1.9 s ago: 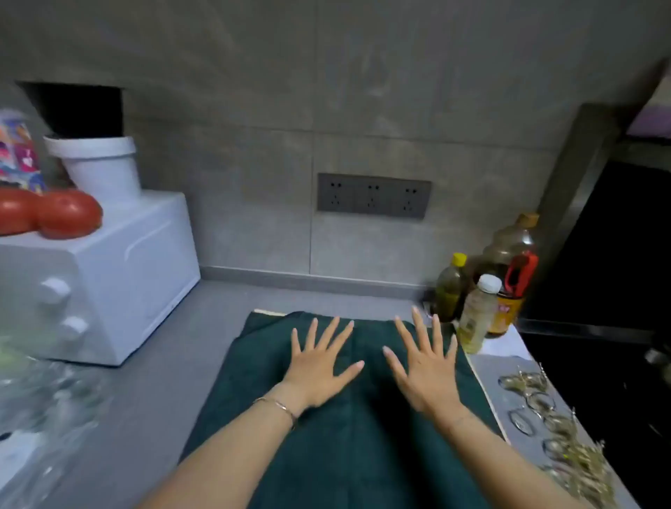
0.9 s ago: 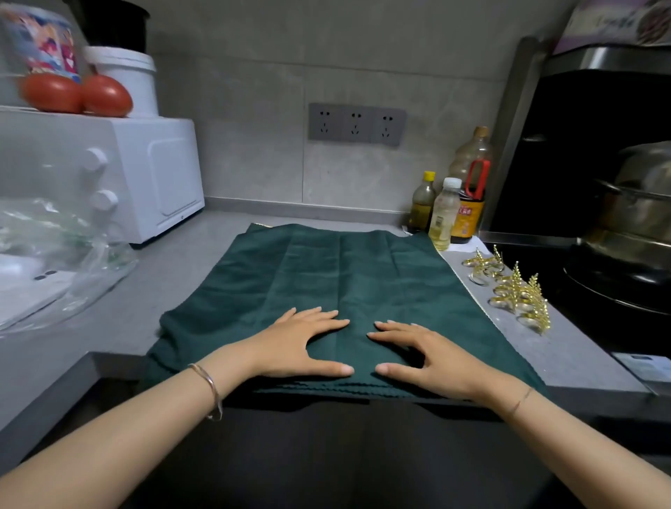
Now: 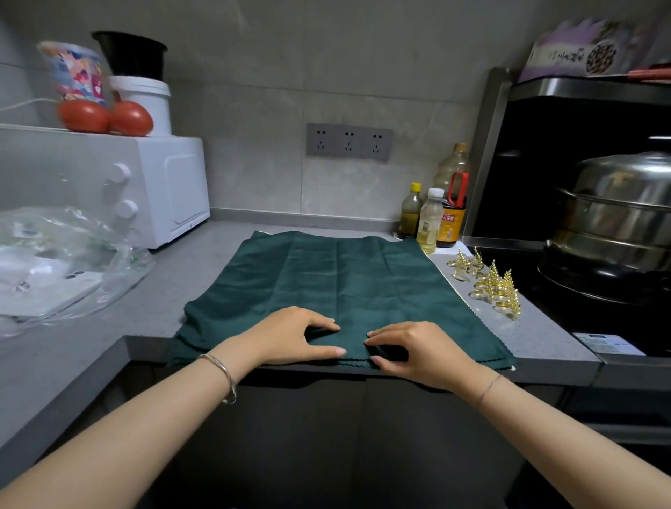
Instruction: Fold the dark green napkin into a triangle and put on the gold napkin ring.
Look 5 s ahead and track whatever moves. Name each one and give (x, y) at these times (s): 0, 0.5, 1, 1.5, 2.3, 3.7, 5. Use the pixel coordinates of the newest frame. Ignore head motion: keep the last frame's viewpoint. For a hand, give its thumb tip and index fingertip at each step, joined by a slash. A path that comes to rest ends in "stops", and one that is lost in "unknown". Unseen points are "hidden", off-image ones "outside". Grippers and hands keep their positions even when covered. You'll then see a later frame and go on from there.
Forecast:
dark green napkin: (340, 290) (339, 285) (351, 299) (345, 301) (339, 307) (348, 287) (339, 306)
left hand: (346, 352)/(343, 325) (311, 331)/(319, 320) (272, 295)/(256, 304) (287, 251)/(273, 257) (290, 249)/(282, 247) (287, 206)/(267, 220) (328, 290)/(320, 273)
right hand: (372, 356)/(364, 341) (385, 328)/(375, 320) (435, 303)/(442, 301) (394, 254)/(404, 260) (375, 258)/(383, 253) (401, 213)/(416, 222) (350, 290)/(351, 275)

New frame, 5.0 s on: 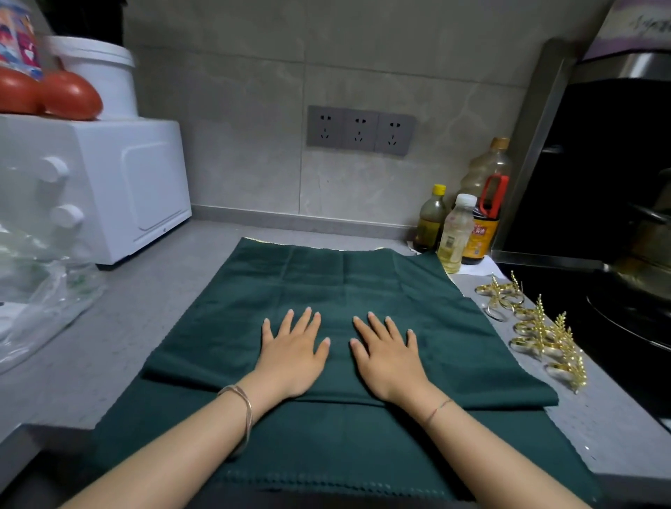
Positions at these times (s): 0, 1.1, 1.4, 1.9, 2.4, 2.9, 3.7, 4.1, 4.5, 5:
dark green napkin: (344, 338) (344, 338) (344, 338) (335, 331) (349, 340) (356, 339) (356, 344) stops
left hand: (325, 336)/(316, 307) (258, 331)/(243, 304) (258, 331)/(242, 302) (238, 309)/(205, 279) (233, 358)/(236, 325) (241, 368)/(241, 334) (280, 335)/(278, 309) (281, 335)/(279, 307) (289, 337)/(279, 308) (343, 331)/(320, 302)
right hand: (353, 336)/(356, 311) (315, 291)/(333, 282) (266, 283)/(282, 277) (245, 276)/(246, 278) (336, 356)/(323, 348) (349, 384)/(332, 377) (294, 317)/(289, 303) (307, 321)/(307, 299) (338, 293)/(340, 277) (363, 299)/(381, 285)

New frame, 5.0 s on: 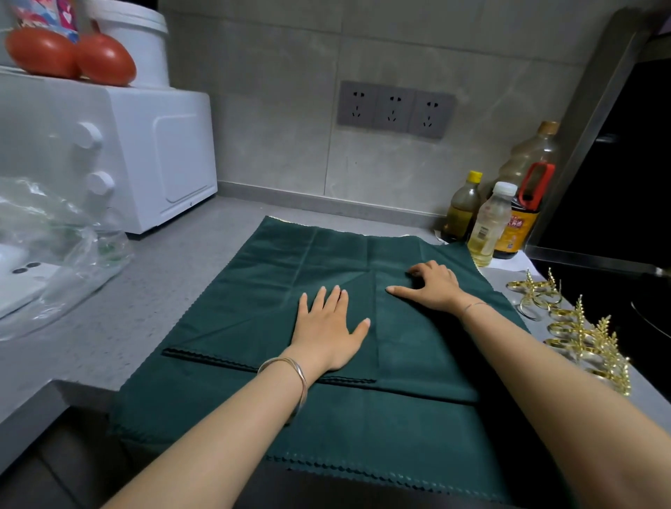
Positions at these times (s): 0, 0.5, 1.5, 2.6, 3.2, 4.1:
left hand: (366, 317)/(343, 285) (372, 319)/(355, 285) (377, 323)/(371, 294) (385, 333)/(381, 302) (385, 332)/(382, 306) (388, 437)/(397, 376)
right hand: (387, 287)/(406, 273) (484, 294)/(488, 289) (397, 378)/(384, 376) (419, 324)/(420, 299) (501, 372)/(508, 337) (481, 401)/(449, 372)

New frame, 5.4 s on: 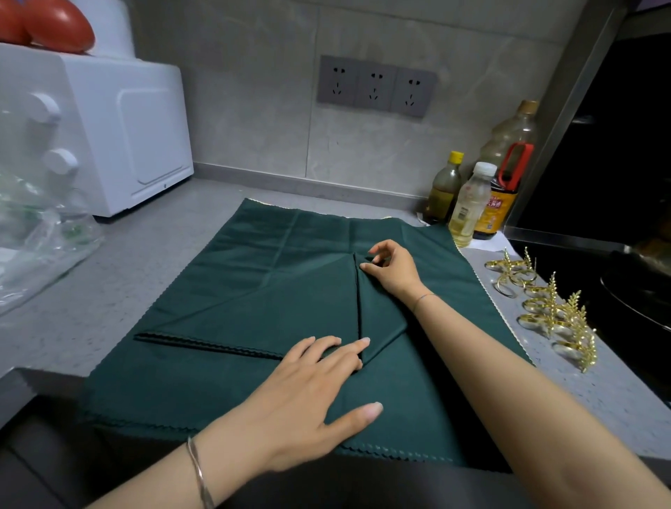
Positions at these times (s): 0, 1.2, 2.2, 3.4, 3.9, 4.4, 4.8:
dark green napkin: (320, 313) (329, 314) (317, 314) (340, 311) (354, 306) (366, 315) (362, 313)
left hand: (381, 403)/(372, 351) (399, 434)/(376, 343) (344, 362)/(354, 331) (300, 315)/(283, 318) (317, 290)/(295, 299) (328, 268)/(321, 272) (371, 324)/(350, 287)
right hand: (361, 265)/(371, 257) (428, 328)/(412, 300) (359, 359)/(357, 365) (399, 365)/(408, 372) (409, 312)/(413, 299) (408, 299)/(419, 291) (399, 280)/(406, 272)

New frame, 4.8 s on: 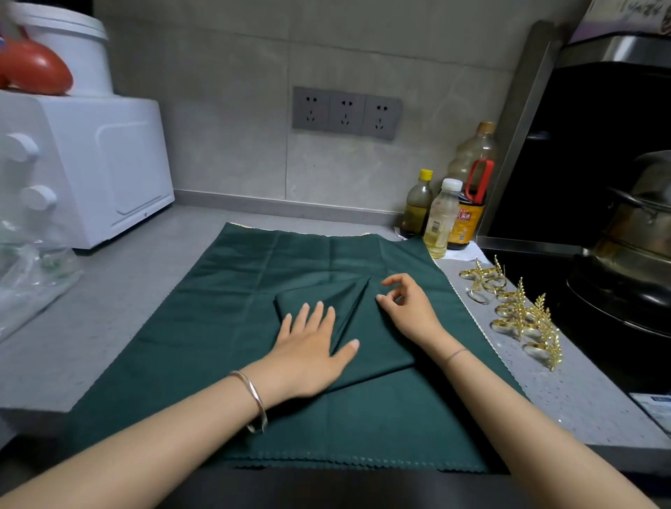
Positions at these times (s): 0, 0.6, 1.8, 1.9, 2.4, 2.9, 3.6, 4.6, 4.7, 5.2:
dark green napkin: (344, 331) (344, 331) (344, 331) (344, 331) (336, 321) (331, 322) (337, 330) (377, 356) stops
left hand: (352, 339)/(331, 304) (333, 335)/(333, 306) (337, 338)/(343, 308) (334, 337)/(343, 308) (352, 338)/(344, 311) (335, 334)/(344, 310) (313, 289)/(293, 291) (362, 330)/(369, 307) stops
right hand: (378, 295)/(384, 286) (370, 304)/(357, 293) (381, 354)/(367, 326) (395, 364)/(374, 331) (383, 316)/(394, 325) (375, 317)/(385, 319) (373, 312)/(389, 300) (386, 310)/(380, 316) (397, 315)/(383, 321) (445, 378)/(421, 357)

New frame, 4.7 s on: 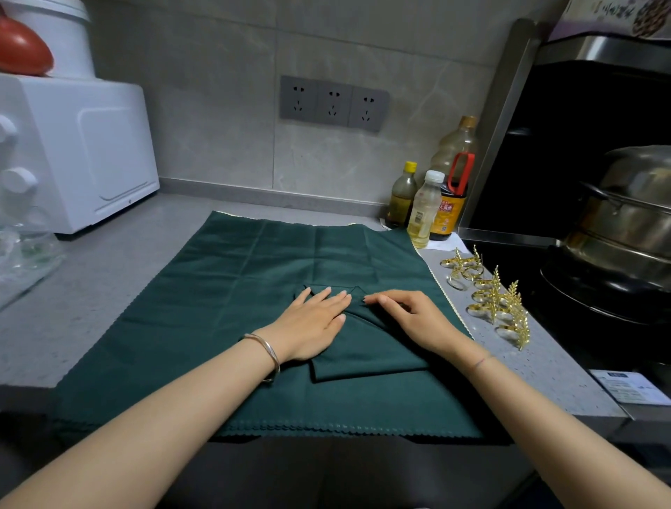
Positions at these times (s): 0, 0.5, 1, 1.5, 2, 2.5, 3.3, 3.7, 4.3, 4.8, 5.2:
dark green napkin: (359, 338) (359, 338) (359, 338) (353, 332) (359, 320) (357, 321) (348, 314) (362, 296) (354, 322) (355, 325) (346, 308)
left hand: (343, 313)/(350, 291) (344, 314)/(352, 290) (340, 378)/(344, 320) (332, 370)/(328, 336) (336, 310)/(320, 315) (333, 312)/(349, 293) (331, 297)/(345, 286) (333, 332)/(342, 266) (344, 359)/(347, 313) (351, 347)/(360, 316) (335, 305)/(321, 307)
right hand: (377, 298)/(364, 304) (419, 354)/(398, 336) (395, 374)/(392, 352) (389, 368)/(410, 359) (387, 336)/(391, 324) (386, 332)/(380, 318) (380, 316)/(352, 299) (359, 312)/(351, 311) (366, 312)/(364, 320) (376, 351)/(368, 331) (375, 331)/(382, 326)

